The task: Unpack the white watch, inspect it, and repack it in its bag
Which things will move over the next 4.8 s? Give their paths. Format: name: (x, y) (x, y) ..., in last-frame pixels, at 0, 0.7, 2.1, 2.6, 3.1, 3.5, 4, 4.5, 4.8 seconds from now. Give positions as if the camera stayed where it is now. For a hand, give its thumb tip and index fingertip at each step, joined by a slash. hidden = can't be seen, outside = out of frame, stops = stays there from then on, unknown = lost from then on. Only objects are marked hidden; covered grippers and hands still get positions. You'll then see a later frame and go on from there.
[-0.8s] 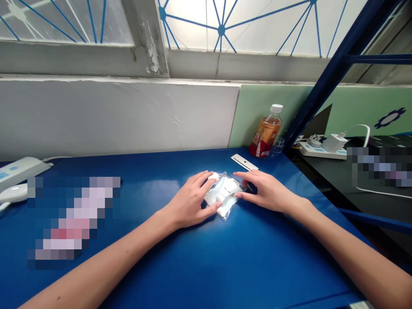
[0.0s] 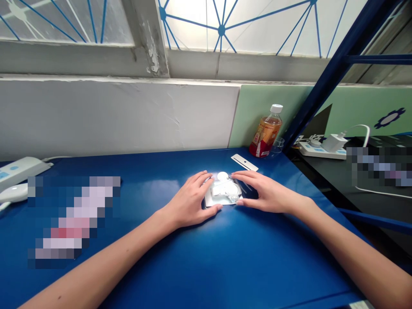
left hand: (220, 207)/(217, 179) (220, 205)/(218, 181) (218, 197)/(218, 188) (219, 200)/(219, 176) (223, 211)/(220, 183) stops
right hand: (239, 204)/(230, 178) (240, 204)/(230, 178) (240, 194)/(230, 186) (239, 184)/(232, 174) (233, 201)/(228, 180) (239, 193)/(227, 180) (241, 191)/(224, 182) (241, 190)/(225, 182) (245, 188)/(226, 184)

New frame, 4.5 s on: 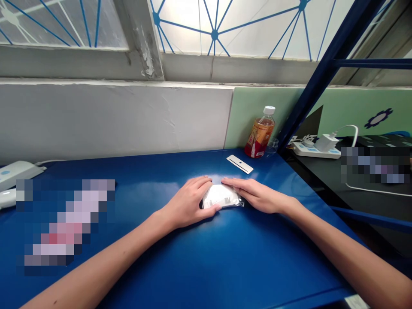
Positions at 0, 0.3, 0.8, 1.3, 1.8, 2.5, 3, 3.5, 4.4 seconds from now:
right hand: (235, 190)/(220, 183) (240, 189)/(221, 185) (243, 187)/(234, 189) (242, 193)/(238, 194) (235, 202)/(230, 194) (239, 199)/(227, 191) (234, 197)/(229, 193) (232, 200)/(226, 188) (232, 186)/(234, 187)

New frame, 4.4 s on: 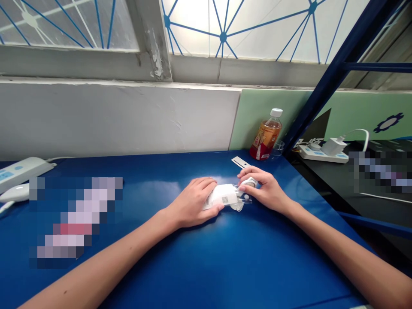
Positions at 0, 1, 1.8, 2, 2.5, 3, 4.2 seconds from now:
white wristwatch: (247, 185) (266, 182) (217, 171) (215, 173) (219, 174) stops
clear plastic bag with white card: (223, 196) (226, 199) (230, 206) stops
left hand: (221, 207)/(221, 190) (226, 214)/(222, 186) (237, 186)/(247, 201) (233, 181)/(248, 204) (228, 180)/(243, 202) (230, 182)/(243, 202) (229, 185)/(244, 198)
right hand: (238, 187)/(240, 188) (265, 163)/(243, 159) (218, 145)/(195, 152) (212, 155)/(197, 156) (216, 150)/(196, 157) (217, 148)/(195, 163) (224, 143)/(199, 163)

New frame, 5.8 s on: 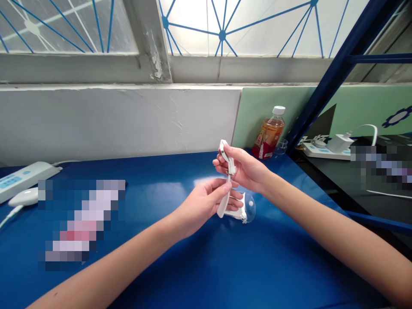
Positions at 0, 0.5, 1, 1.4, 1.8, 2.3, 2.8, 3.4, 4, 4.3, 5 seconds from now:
white wristwatch: (229, 170) (227, 174) (224, 173) (223, 169) (223, 171) (224, 172) (223, 172) (223, 172) (225, 169) (235, 155) (222, 170)
left hand: (234, 181)/(239, 187) (234, 183)/(238, 200) (237, 183)/(244, 197) (234, 182)/(240, 191) (236, 185)/(240, 192) (233, 186)/(241, 195) (234, 187)/(242, 195) (232, 187)/(244, 195) (225, 179)/(240, 191) (210, 172)/(235, 182) (232, 182)/(237, 184)
right hand: (223, 144)/(221, 153) (216, 159)/(200, 156) (217, 153)/(202, 156) (218, 150)/(204, 153) (222, 145)/(203, 157) (227, 138)/(203, 159) (231, 134)/(202, 159) (226, 146)/(203, 157) (228, 145)/(210, 150) (243, 129)/(243, 132) (227, 140)/(207, 150)

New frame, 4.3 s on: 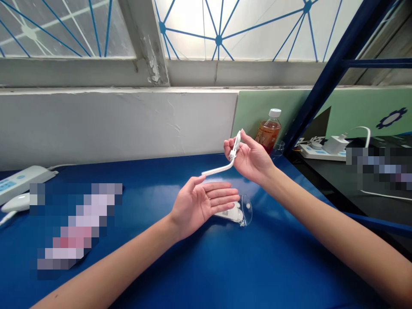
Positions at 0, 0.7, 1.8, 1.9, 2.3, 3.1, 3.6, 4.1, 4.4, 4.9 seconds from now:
white wristwatch: (232, 158) (219, 173) (219, 172) (215, 169) (231, 186) (241, 189) (242, 192) (237, 196) hidden hidden
clear plastic bag with white card: (230, 211) (230, 211) (230, 211) (230, 211) (230, 211) (229, 208) (226, 201) stops
left hand: (207, 175)/(232, 186) (229, 185)/(234, 187) (226, 183)/(229, 187) (221, 179)/(223, 183) (222, 198)/(226, 186) (228, 222)/(229, 195) (223, 210)/(223, 190) (226, 213)/(226, 188) stops
right hand: (240, 132)/(239, 135) (224, 143)/(204, 154) (222, 145)/(209, 155) (229, 149)/(219, 151) (239, 184)/(232, 182) (248, 185)/(248, 184) (247, 188)/(246, 187) (243, 201)/(234, 198) (242, 199)/(232, 201) (247, 200)/(231, 201)

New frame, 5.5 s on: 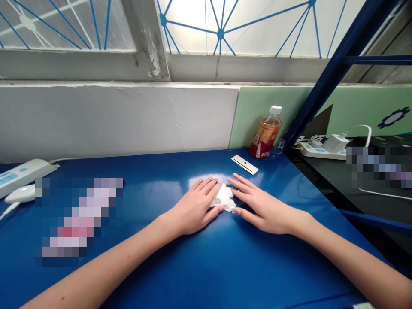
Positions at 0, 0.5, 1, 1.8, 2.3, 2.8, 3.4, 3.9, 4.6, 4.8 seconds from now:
clear plastic bag with white card: (222, 197) (222, 196) (222, 198) (222, 198) (222, 198) (221, 198) (222, 196) (225, 202) (228, 198) (231, 202)
left hand: (223, 209)/(224, 186) (223, 208)/(223, 185) (223, 209)/(222, 185) (224, 209)/(223, 186) (223, 208)/(223, 186) (223, 208)/(222, 186) (223, 207)/(223, 186) (224, 212)/(229, 186) (226, 214)/(221, 173) (228, 222)/(229, 183)
right hand: (236, 211)/(227, 194) (233, 218)/(224, 200) (238, 195)/(232, 191) (233, 206)/(223, 188) (225, 222)/(222, 188) (221, 234)/(223, 190) (234, 203)/(226, 185) (242, 192)/(232, 192) (243, 178)/(238, 178) (238, 180)/(233, 179)

